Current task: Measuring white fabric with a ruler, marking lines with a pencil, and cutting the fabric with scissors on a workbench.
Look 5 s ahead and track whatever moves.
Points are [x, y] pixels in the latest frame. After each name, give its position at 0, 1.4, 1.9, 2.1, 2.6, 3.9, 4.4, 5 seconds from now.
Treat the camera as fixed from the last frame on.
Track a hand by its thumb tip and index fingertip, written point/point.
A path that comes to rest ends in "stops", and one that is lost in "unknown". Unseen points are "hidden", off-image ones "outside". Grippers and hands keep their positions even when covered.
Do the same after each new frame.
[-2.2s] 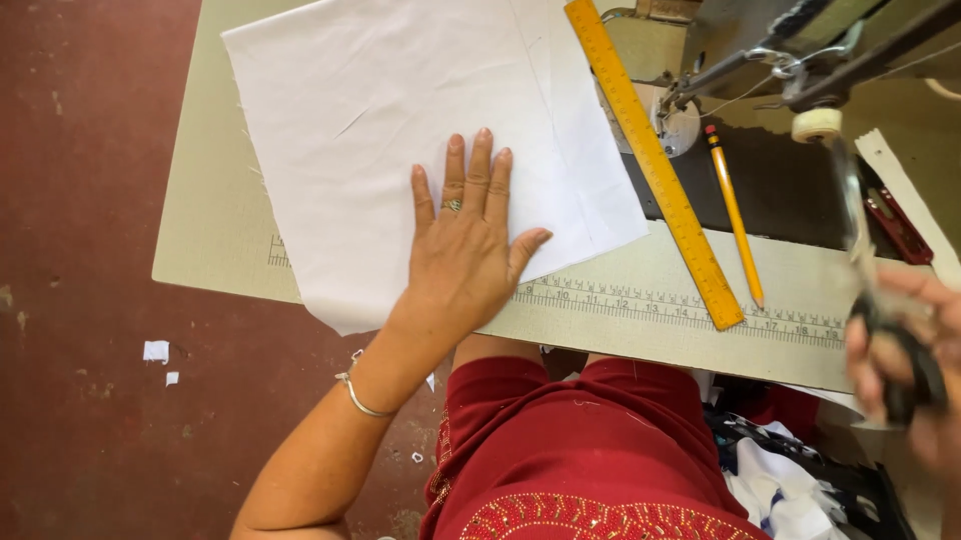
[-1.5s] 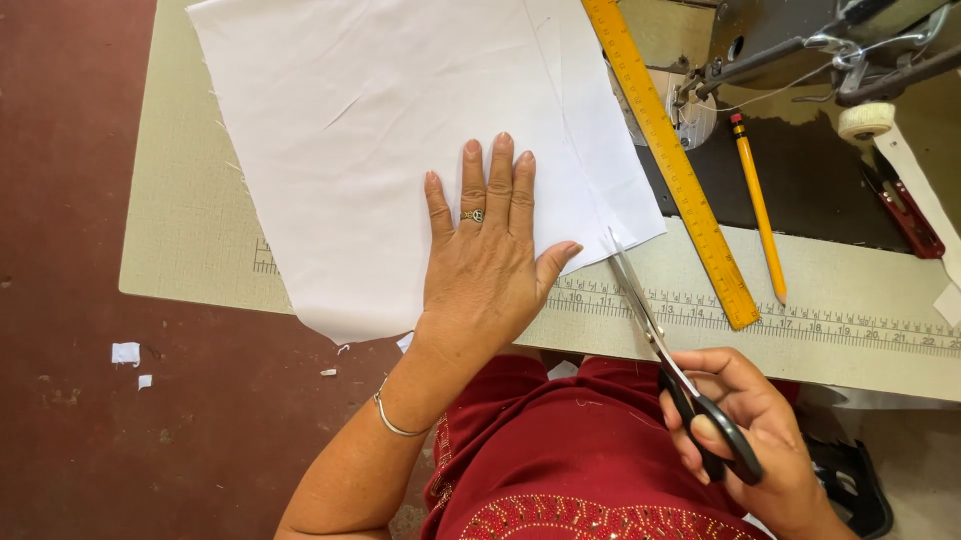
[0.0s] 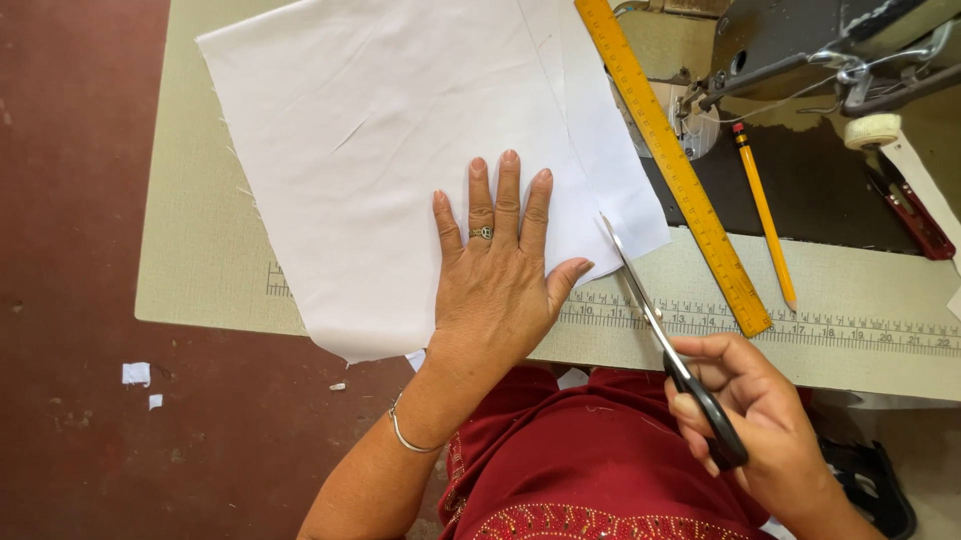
black-handled scissors: [665, 345] [647, 306] [645, 303] [646, 306] [641, 297] [623, 240] [621, 240] [606, 207]
right hand: [681, 404]/[664, 352] [650, 349]/[646, 311] [647, 352]/[644, 307] [644, 357]/[645, 310] [647, 343]/[644, 307] [629, 281]/[630, 247] [620, 281]/[629, 245] [614, 239]/[617, 216]

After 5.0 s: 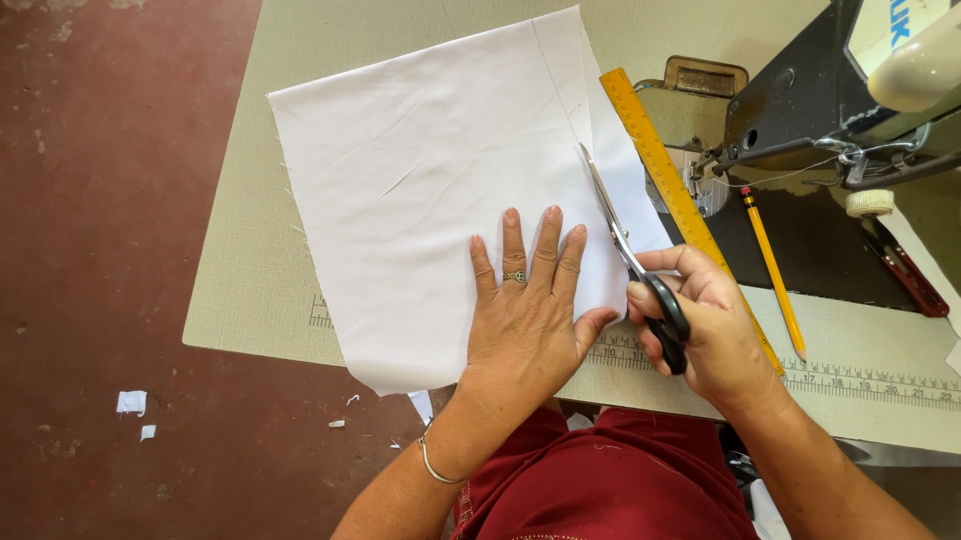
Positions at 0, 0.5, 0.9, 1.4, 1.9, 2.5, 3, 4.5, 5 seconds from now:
black-handled scissors: [629, 258] [624, 252] [627, 256] [626, 235] [616, 224] [615, 235] [613, 216] [879, 312] [903, 354]
large white fabric piece: [463, 195] [463, 195] [463, 195] [463, 195] [463, 195] [463, 195] [463, 195] [481, 219] [463, 205]
left hand: [613, 314]/[580, 229] [612, 314]/[580, 229] [612, 312]/[579, 229] [614, 315]/[580, 228] [612, 314]/[578, 229] [611, 315]/[578, 228] [613, 322]/[583, 236] [413, 368]/[415, 358] [358, 298]/[381, 280]
right hand: [638, 287]/[638, 266] [632, 281]/[636, 256] [630, 288]/[639, 259] [643, 261]/[642, 242] [624, 247]/[631, 230] [621, 254]/[626, 236] [614, 234]/[619, 221] [867, 344]/[869, 302] [594, 334]/[581, 313]

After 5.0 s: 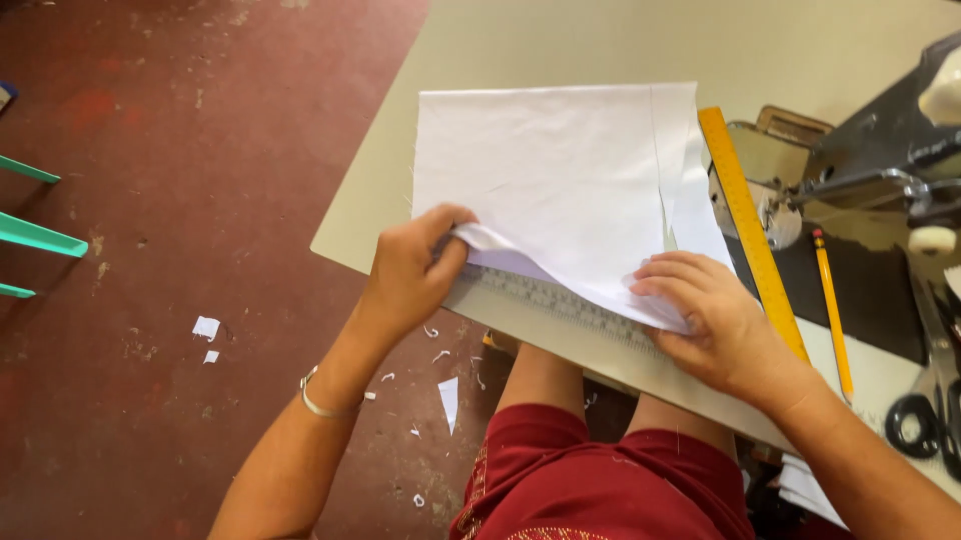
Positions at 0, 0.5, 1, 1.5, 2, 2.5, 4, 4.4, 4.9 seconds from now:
large white fabric piece: [553, 192] [546, 162] [544, 166] [541, 163] [545, 165] [543, 161] stops
left hand: [456, 239]/[476, 231] [447, 114]/[425, 82] [424, 128]/[418, 94] [426, 130]/[417, 98] [428, 129]/[413, 104] [546, 175]/[528, 118] [609, 182]/[595, 128] [607, 178]/[596, 121] [616, 198]/[619, 142]
right hand: [643, 324]/[636, 302] [647, 133]/[673, 91] [652, 156]/[661, 139] [657, 148]/[674, 118] [650, 147]/[657, 130] [650, 150]/[649, 140] [652, 145]/[647, 128] stops

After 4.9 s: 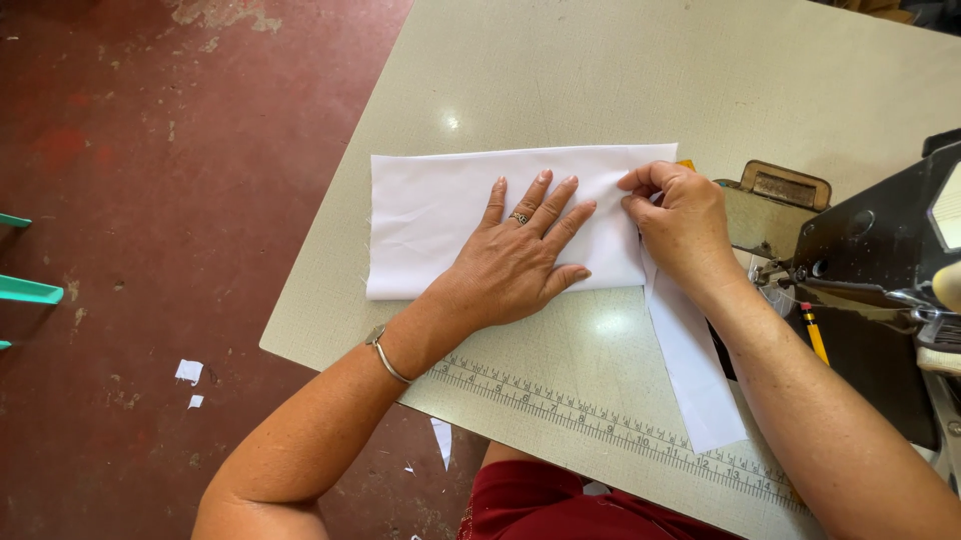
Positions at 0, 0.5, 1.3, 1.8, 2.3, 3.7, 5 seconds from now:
black-handled scissors: hidden [955, 439] [955, 439] [954, 446] [937, 511] [652, 484] [632, 453]
large white fabric piece: [510, 220] [510, 221] [502, 283] [485, 333] [477, 340] stops
left hand: [588, 269]/[590, 204] [606, 244]/[613, 181] [601, 309]/[590, 229] [585, 370]/[567, 287] [587, 370]/[566, 286] [594, 377]/[567, 289] [598, 379]/[568, 287]
right hand: [632, 201]/[625, 186] [630, 195]/[624, 181] [877, 498]/[906, 468] [942, 513]/[951, 472] outside/[879, 533] outside/[653, 467] [641, 500]/[639, 440]

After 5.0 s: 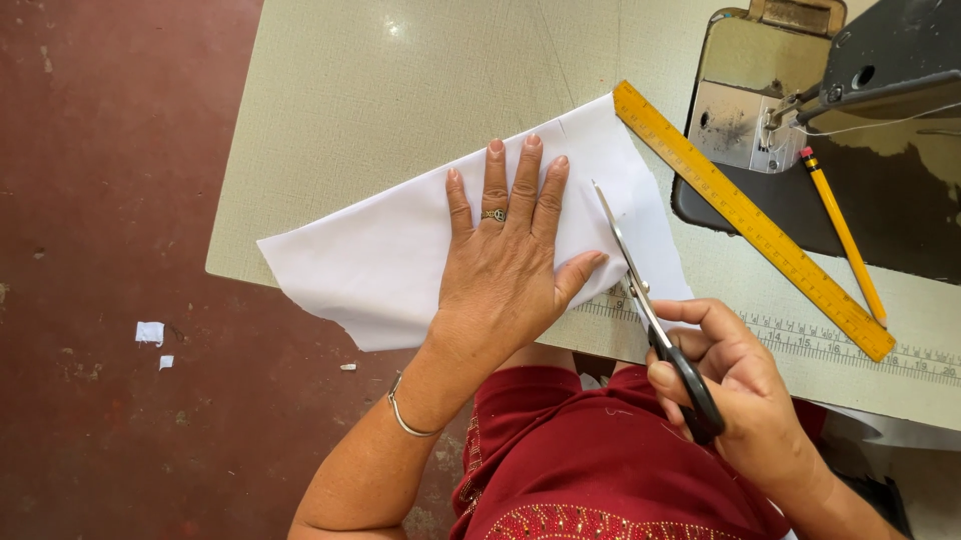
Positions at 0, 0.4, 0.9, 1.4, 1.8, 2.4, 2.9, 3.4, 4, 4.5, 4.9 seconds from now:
black-handled scissors: [655, 322] [653, 319] [641, 296] [636, 281] [630, 265] [618, 248] [608, 230] [667, 237] outside outside outside
large white fabric piece: [463, 240] [463, 240] [463, 240] [463, 240] [463, 240] [463, 240] [463, 240] [463, 240] [550, 222] [574, 234] [606, 249]
yellow ruler: [752, 220] [752, 220] [752, 220] [752, 220] [752, 220] [752, 220] [752, 220] [752, 220] [752, 220] [823, 263] [813, 259]
left hand: [600, 260]/[560, 159] [601, 261]/[561, 159] [605, 259]/[560, 157] [606, 260]/[560, 156] [605, 260]/[558, 155] [605, 259]/[559, 155] [603, 256]/[556, 158] [603, 258]/[562, 154] [681, 305]/[692, 197] [692, 288]/[678, 195] [700, 349]/[737, 260]
right hand: [658, 373]/[649, 316] [650, 381]/[649, 320] [647, 347]/[642, 296] [636, 341]/[639, 283] [635, 316]/[633, 268] [616, 297]/[624, 248] [615, 268]/[621, 229] [650, 284]/[662, 227] [911, 302]/[953, 267] [818, 345]/[853, 298] [840, 333]/[853, 295]

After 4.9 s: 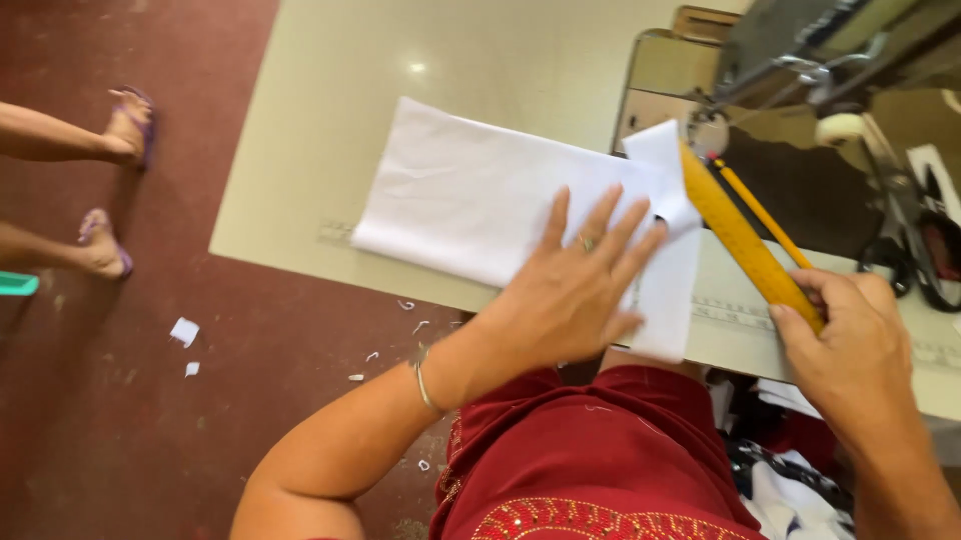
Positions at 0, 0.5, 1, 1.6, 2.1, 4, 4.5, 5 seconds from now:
yellow ruler: [751, 243] [771, 265] [765, 310] [536, 238] [545, 246] [589, 257] [591, 258] [566, 261]
narrow white fabric strip: [671, 240] [684, 268] [590, 351] hidden hidden hidden hidden hidden
left hand: [639, 322]/[663, 237] [696, 404]/[678, 411] [603, 392]/[606, 391] [532, 309]/[517, 270] [463, 245]/[445, 202] [565, 324]/[527, 251] stops
right hand: [784, 314]/[799, 279] [819, 340]/[828, 310] [836, 384]/[835, 344] [580, 240]/[563, 212] [679, 296]/[692, 262] unknown

